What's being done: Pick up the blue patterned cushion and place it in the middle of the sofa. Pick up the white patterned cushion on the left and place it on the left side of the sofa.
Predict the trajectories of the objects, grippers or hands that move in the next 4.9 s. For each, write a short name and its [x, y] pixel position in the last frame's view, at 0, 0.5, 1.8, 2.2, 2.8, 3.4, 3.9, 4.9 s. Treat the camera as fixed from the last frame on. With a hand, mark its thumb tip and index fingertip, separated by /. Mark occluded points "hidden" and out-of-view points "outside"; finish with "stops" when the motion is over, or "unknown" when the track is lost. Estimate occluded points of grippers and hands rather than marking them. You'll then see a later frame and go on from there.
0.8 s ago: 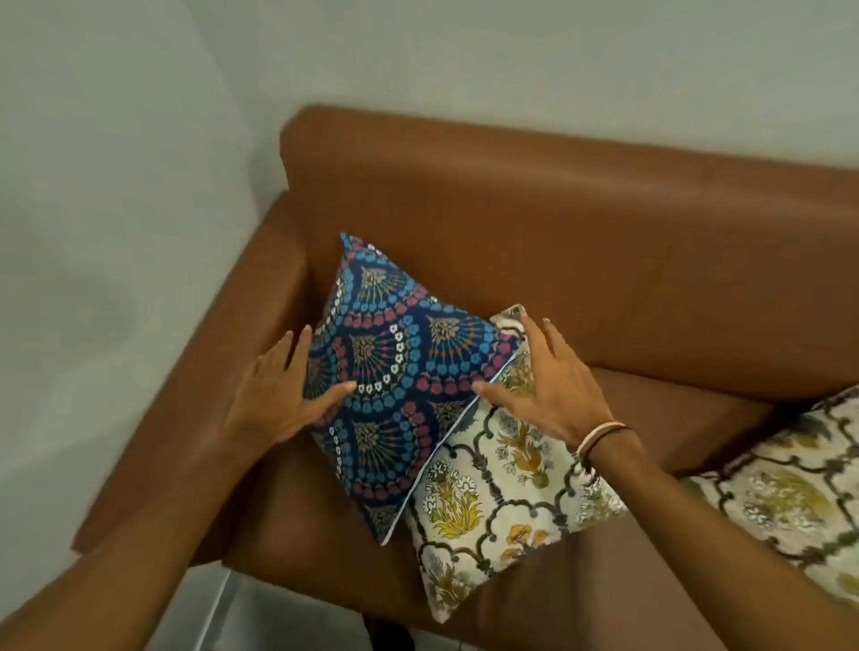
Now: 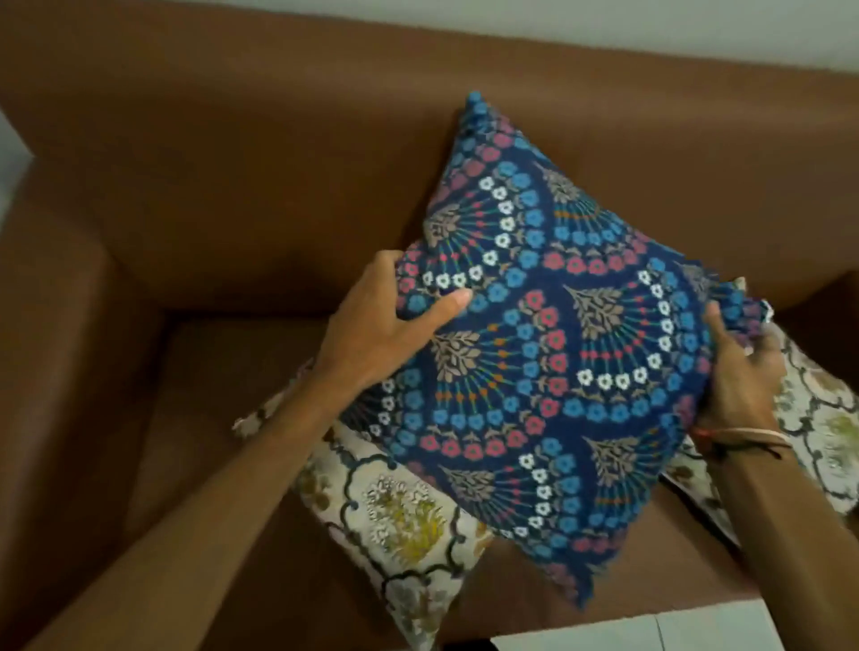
blue patterned cushion: [544, 356] [656, 219] [561, 252] stops
white floral patterned cushion: [383, 490] [383, 490] [383, 490] [372, 475] [218, 390] [232, 240] [243, 242] [338, 307]
left hand: [469, 300]/[421, 272] [630, 213]/[582, 145] [417, 363]/[330, 294] unknown
right hand: [715, 302]/[733, 315] [784, 288]/[779, 275] [595, 380]/[628, 368] [433, 507]/[467, 422] [338, 458]/[401, 341] [313, 341]/[367, 234] [320, 336]/[367, 226] [749, 417]/[797, 360]

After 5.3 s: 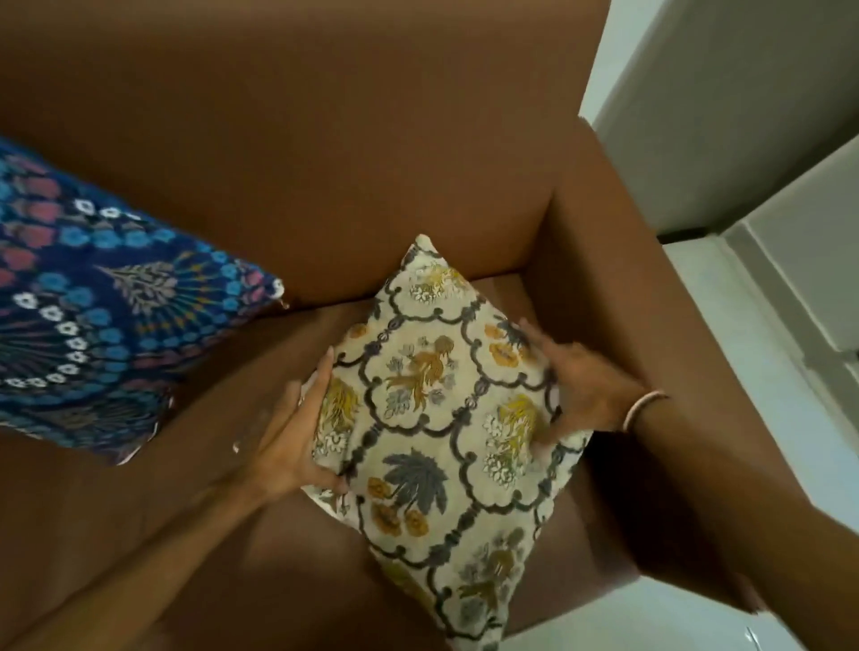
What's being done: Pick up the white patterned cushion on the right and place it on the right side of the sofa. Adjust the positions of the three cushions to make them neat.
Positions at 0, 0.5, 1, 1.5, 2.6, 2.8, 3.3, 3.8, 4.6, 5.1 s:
blue patterned cushion: [81, 309] [81, 309] [81, 309] outside outside outside outside outside outside outside
white floral patterned cushion: [440, 430] [468, 264] [468, 216] [486, 210] [455, 267] stops
left hand: [365, 492]/[324, 347] [366, 347]/[359, 207] [317, 325]/[273, 178] [213, 338]/[209, 260] outside outside outside outside outside outside
right hand: [530, 450]/[524, 318] [561, 310]/[610, 205] [500, 293]/[581, 156] [345, 297]/[337, 189] outside/[30, 210] outside outside outside outside [145, 356]/[145, 198]

